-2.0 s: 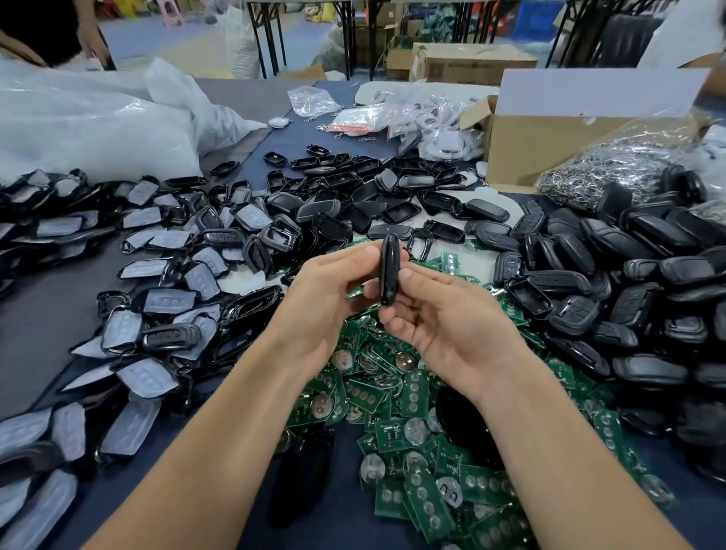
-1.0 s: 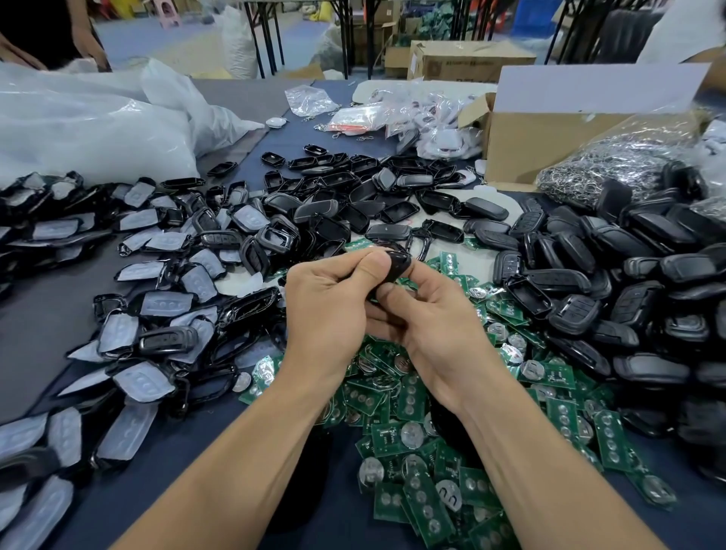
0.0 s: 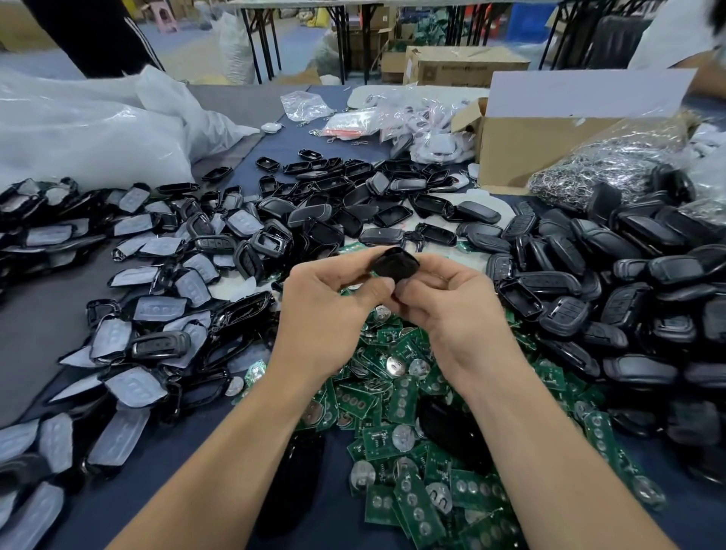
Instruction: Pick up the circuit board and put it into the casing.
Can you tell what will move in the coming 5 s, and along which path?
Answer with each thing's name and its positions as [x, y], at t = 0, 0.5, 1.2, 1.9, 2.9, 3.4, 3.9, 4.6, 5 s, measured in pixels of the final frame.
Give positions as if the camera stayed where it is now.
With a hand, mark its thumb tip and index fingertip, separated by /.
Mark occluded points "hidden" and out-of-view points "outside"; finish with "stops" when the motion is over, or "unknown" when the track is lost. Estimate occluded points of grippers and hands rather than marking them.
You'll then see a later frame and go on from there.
assembled black key fob: [395, 264] [390, 272] [384, 275] [383, 279] hidden hidden hidden hidden hidden
black key fob casing: hidden hidden hidden hidden hidden hidden [320, 250] [384, 292] [372, 289]
green circuit board: hidden hidden hidden hidden hidden hidden [424, 293] [410, 282] [411, 261]
left hand: [391, 281]/[396, 244] [394, 284]/[402, 250] [388, 290]/[390, 261] [388, 295]/[396, 263] [342, 265]/[339, 228] [269, 298]/[282, 229] [321, 265]/[325, 254] [374, 285]/[378, 272] [356, 273]/[362, 248]
right hand: [390, 292]/[388, 267] [396, 286]/[398, 261] [388, 291]/[396, 270] [387, 295]/[400, 276] [408, 292]/[415, 255] [409, 309]/[393, 284] [423, 289]/[410, 272] [396, 283]/[406, 278] [405, 279]/[407, 263]

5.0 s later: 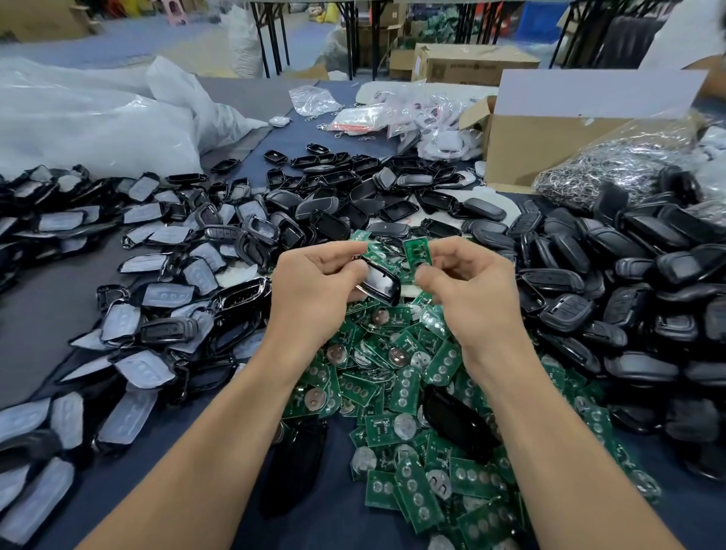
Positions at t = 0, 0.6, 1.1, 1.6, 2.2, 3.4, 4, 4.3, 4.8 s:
black key fob casing: [378, 281] [384, 286] [389, 257] [392, 267] [385, 269] [391, 267] [390, 257] [384, 257] [394, 267]
green circuit board: [417, 254] [422, 273] [399, 267] [395, 273] [388, 274] [390, 274] [394, 260] [388, 261] [394, 274]
left hand: [362, 265]/[369, 240] [368, 262]/[363, 237] [367, 263]/[379, 249] [372, 273]/[394, 256] [389, 291]/[390, 260] [388, 290]/[389, 258] [392, 277]/[384, 244] [386, 277]/[377, 245] [387, 284]/[391, 260]
right hand: [410, 272]/[414, 255] [426, 260]/[422, 230] [412, 253]/[422, 263] [411, 259]/[415, 270] [398, 260]/[413, 276] [398, 260]/[396, 257] [410, 263]/[414, 235] [405, 266]/[406, 241] [407, 263]/[420, 259]

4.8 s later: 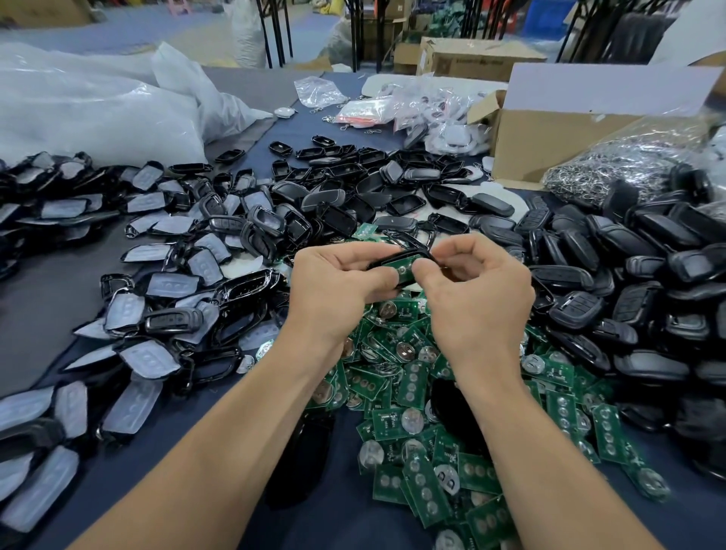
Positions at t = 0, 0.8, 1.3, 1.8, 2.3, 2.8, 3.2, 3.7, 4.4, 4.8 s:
black key fob casing: [403, 262] [240, 192] [100, 174] [106, 173] [350, 240] [374, 249] [362, 242] [380, 256] [360, 237] [337, 242]
green circuit board: [403, 269] [241, 191] [96, 170] [102, 168] [352, 235] [377, 247] [365, 239] [363, 236] [361, 232] [339, 243]
black key fob cover with grey button pad: [171, 320] hidden hidden [188, 289] [380, 280] [390, 290] [388, 260] [399, 250] [424, 246] [432, 246]
left hand: [395, 278]/[400, 254] [249, 208]/[239, 190] [129, 188]/[107, 184] [138, 186]/[118, 183] [348, 251]/[348, 245] [370, 263]/[379, 258] [365, 258]/[372, 255] [388, 263]/[392, 259] [366, 250]/[373, 241] [365, 277]/[367, 260]
right hand: [416, 258]/[430, 253] [369, 275]/[352, 259] [185, 314]/[193, 313] [233, 286]/[236, 303] [394, 291]/[390, 320] [407, 292]/[390, 282] [396, 279]/[399, 249] [389, 258]/[392, 246] [431, 252]/[408, 251] [437, 255]/[409, 253]

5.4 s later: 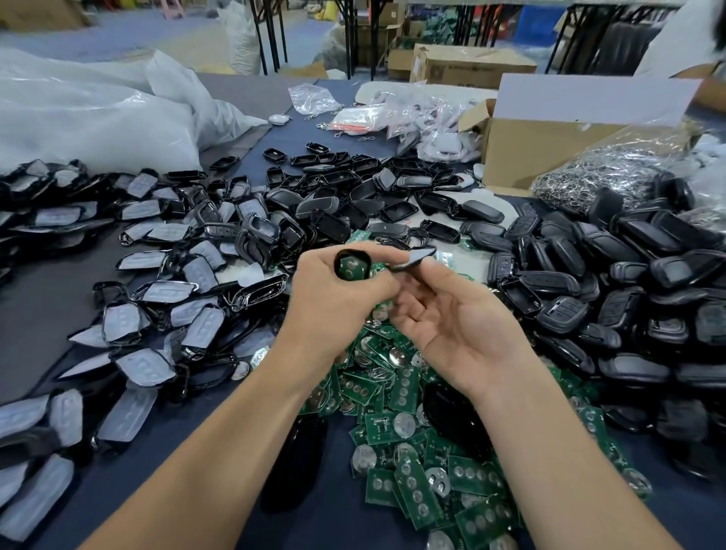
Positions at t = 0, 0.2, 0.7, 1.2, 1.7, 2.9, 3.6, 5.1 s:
black key fob casing: [352, 265] [328, 254] [337, 260] [342, 258] [371, 273] [386, 278] [400, 291] [390, 266]
green circuit board: [353, 266] [328, 256] [337, 260] [341, 258] [372, 270] hidden hidden hidden
black key fob cover with grey button pad: [411, 259] [387, 252] [396, 277] [408, 263] [395, 266] [393, 277] [402, 288] [396, 265]
left hand: [393, 277]/[406, 258] [370, 258]/[378, 252] [384, 268]/[372, 292] [330, 246]/[366, 260] [373, 268]/[388, 258] [396, 293]/[399, 272] [376, 269]/[388, 267] [391, 264]/[394, 240]
right hand: [418, 264]/[395, 266] [412, 272]/[422, 258] [383, 297]/[385, 252] [412, 274]/[410, 258] [381, 291]/[397, 262] [384, 305]/[391, 263] [395, 305]/[384, 266] [398, 282]/[403, 261]

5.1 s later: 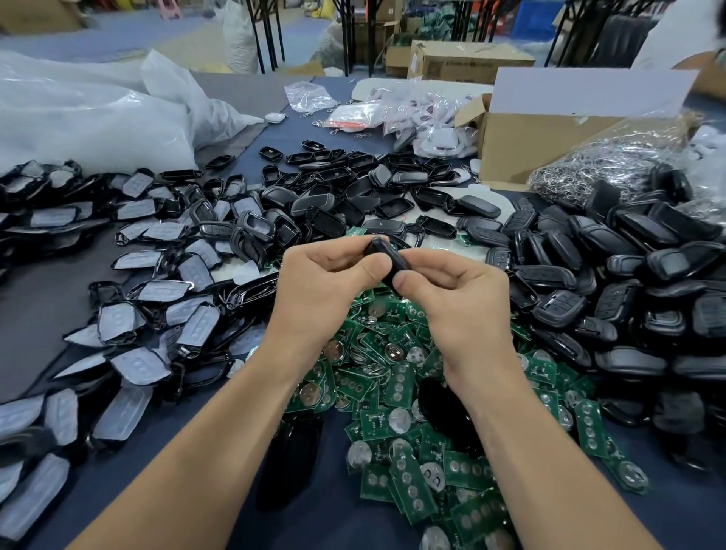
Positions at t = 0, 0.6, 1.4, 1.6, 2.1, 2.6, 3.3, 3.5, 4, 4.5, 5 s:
black key fob casing: [385, 262] [383, 271] [381, 271] [380, 284] hidden hidden hidden hidden hidden hidden hidden
black key fob cover with grey button pad: [390, 261] [391, 267] [385, 268] [384, 281] hidden hidden hidden hidden hidden hidden hidden
green circuit board: hidden hidden hidden hidden hidden hidden [354, 235] [350, 228] [379, 257] [437, 258] [414, 255]
black key fob casing: [383, 226] [383, 226] [383, 226] [383, 226] [383, 226] [383, 226] [375, 227] [379, 229] [387, 310] [385, 309] [389, 273]
left hand: [386, 259]/[388, 235] [368, 246]/[392, 251] [370, 242]/[398, 264] [363, 242]/[386, 282] [324, 228]/[352, 243] [352, 267]/[357, 240] [350, 264]/[363, 247] [348, 253]/[356, 241] [380, 281]/[374, 240] [389, 322]/[400, 283] [382, 276]/[388, 240]
right hand: [393, 277]/[397, 256] [374, 289]/[382, 270] [375, 289]/[375, 272] [381, 297]/[382, 288] [442, 263]/[442, 234] [402, 268]/[393, 254] [381, 237]/[379, 218] [408, 226]/[393, 231] [402, 267]/[394, 266] [436, 260]/[429, 259] [412, 266]/[406, 249]

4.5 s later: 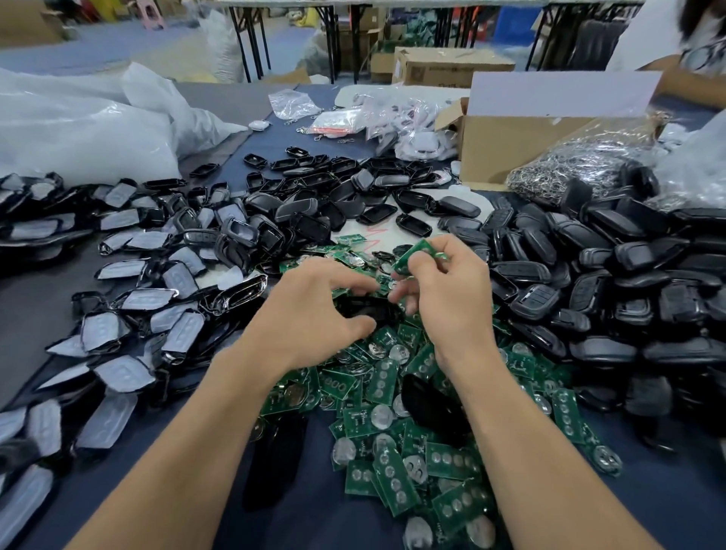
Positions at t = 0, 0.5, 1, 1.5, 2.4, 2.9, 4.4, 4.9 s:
green circuit board: [416, 257] [393, 255] [377, 266] [409, 261] [373, 277] [377, 283] [367, 277] hidden
black key fob casing: [368, 308] [369, 273] [354, 284] [381, 253] [368, 271] [373, 277] [363, 278] [142, 229]
left hand: [372, 321]/[382, 283] [363, 277]/[368, 241] [356, 253]/[368, 252] [361, 269]/[378, 248] [346, 277]/[364, 250] [349, 284]/[375, 261] [364, 286]/[377, 275] [148, 230]/[150, 224]
right hand: [415, 259]/[408, 259] [393, 266]/[384, 249] [368, 283]/[370, 296] [387, 270]/[388, 277] [387, 274]/[383, 273] [393, 272]/[385, 275] [378, 282]/[374, 271] [243, 283]/[216, 292]

